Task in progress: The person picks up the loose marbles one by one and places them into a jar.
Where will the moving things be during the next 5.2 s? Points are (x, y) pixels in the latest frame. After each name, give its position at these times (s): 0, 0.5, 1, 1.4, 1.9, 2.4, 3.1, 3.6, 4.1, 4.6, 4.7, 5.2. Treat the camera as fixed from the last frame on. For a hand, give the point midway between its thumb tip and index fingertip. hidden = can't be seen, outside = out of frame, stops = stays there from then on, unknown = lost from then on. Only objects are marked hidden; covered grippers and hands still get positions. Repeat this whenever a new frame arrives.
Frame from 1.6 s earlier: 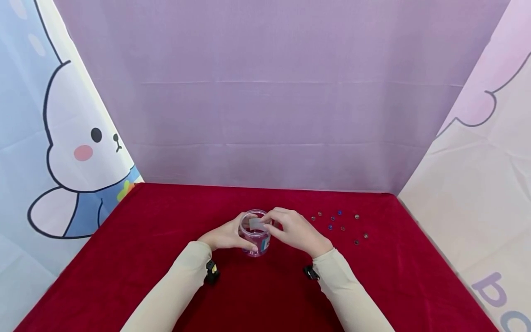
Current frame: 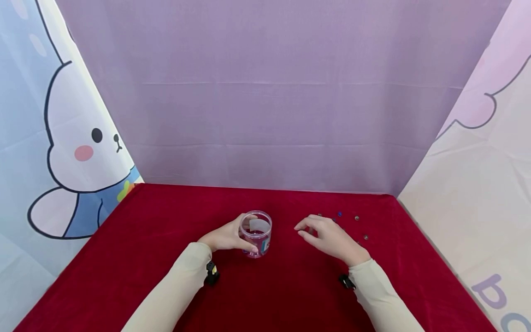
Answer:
dark glass marble: (357, 243) (357, 243) (357, 243) (357, 243) (357, 243) (357, 243) (357, 244) (356, 244) (353, 242) (348, 240) (348, 239) (339, 234)
right hand: (297, 234) (317, 235) (338, 237) (352, 238) (355, 243) (355, 247) (354, 250) (354, 249) (351, 247) (346, 244) (345, 243) (337, 238)

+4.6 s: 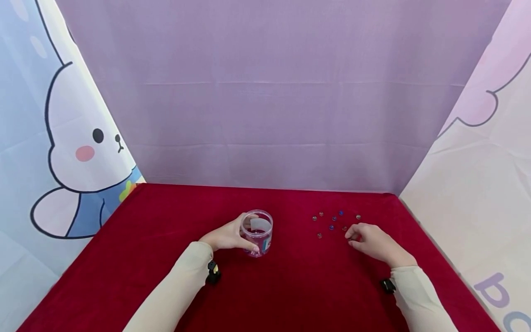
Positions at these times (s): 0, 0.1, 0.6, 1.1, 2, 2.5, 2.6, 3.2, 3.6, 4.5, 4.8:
dark glass marble: (349, 239) (348, 238) (340, 233) (333, 230) (310, 221) (297, 218) (293, 218) (277, 221) (268, 222) hidden hidden
right hand: (347, 243) (346, 242) (338, 237) (331, 233) (308, 225) (294, 223) (291, 223) (274, 225) (266, 227) stops

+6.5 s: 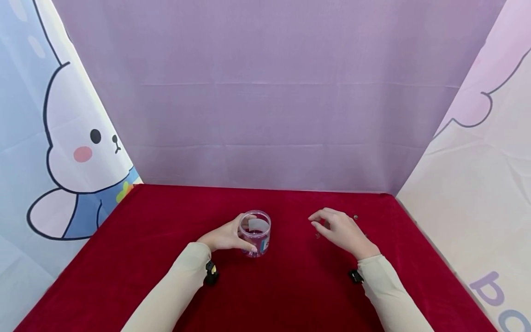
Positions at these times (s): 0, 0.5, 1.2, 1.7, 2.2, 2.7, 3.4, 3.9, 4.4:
clear glass marble: (317, 236) (317, 236) (317, 236) (317, 236) (317, 236) (318, 235) (316, 233) (311, 231) (305, 228)
right hand: (310, 224) (316, 227) (316, 233) (315, 238) (314, 239) (316, 239) (314, 236) (310, 234) (304, 231)

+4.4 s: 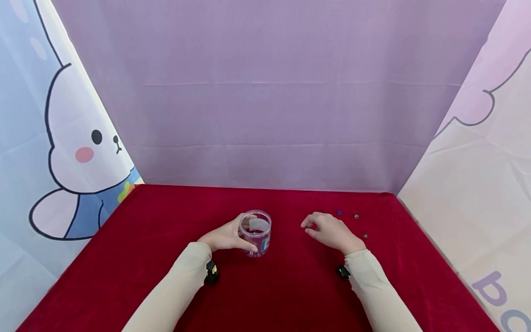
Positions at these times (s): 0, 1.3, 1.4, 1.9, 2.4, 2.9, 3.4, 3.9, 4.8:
clear glass marble: (305, 228) (288, 220) (287, 220) (279, 221) (271, 220) (268, 221) hidden hidden hidden
right hand: (304, 231) (286, 224) (284, 223) (277, 224) (268, 224) (265, 225) (270, 224) (280, 225) (312, 225)

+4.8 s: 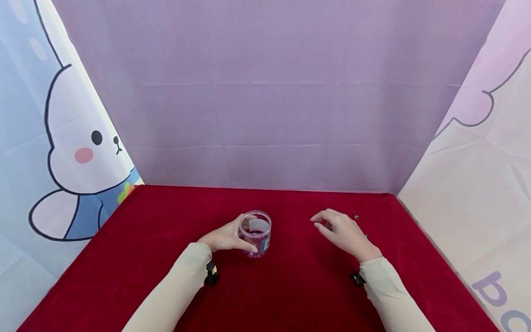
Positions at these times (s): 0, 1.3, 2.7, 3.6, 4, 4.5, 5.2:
greenish glass marble: (366, 235) hidden (365, 236) (362, 236) (359, 233) (354, 229) (346, 224)
right hand: (312, 225) (354, 228) (362, 237) (360, 239) (357, 236) (352, 232) (343, 228)

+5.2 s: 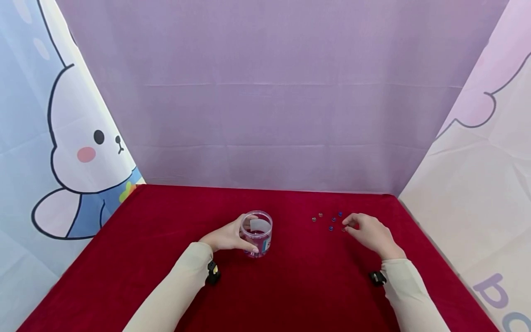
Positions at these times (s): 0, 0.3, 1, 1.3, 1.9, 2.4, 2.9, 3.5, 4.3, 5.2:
greenish glass marble: (346, 225) (339, 223) (323, 221) (316, 220) (304, 219) (292, 219) (280, 219) (270, 219) (257, 217) hidden
right hand: (344, 229) (337, 226) (320, 224) (313, 224) (301, 222) (289, 222) (277, 222) (267, 222) (253, 219) (262, 216)

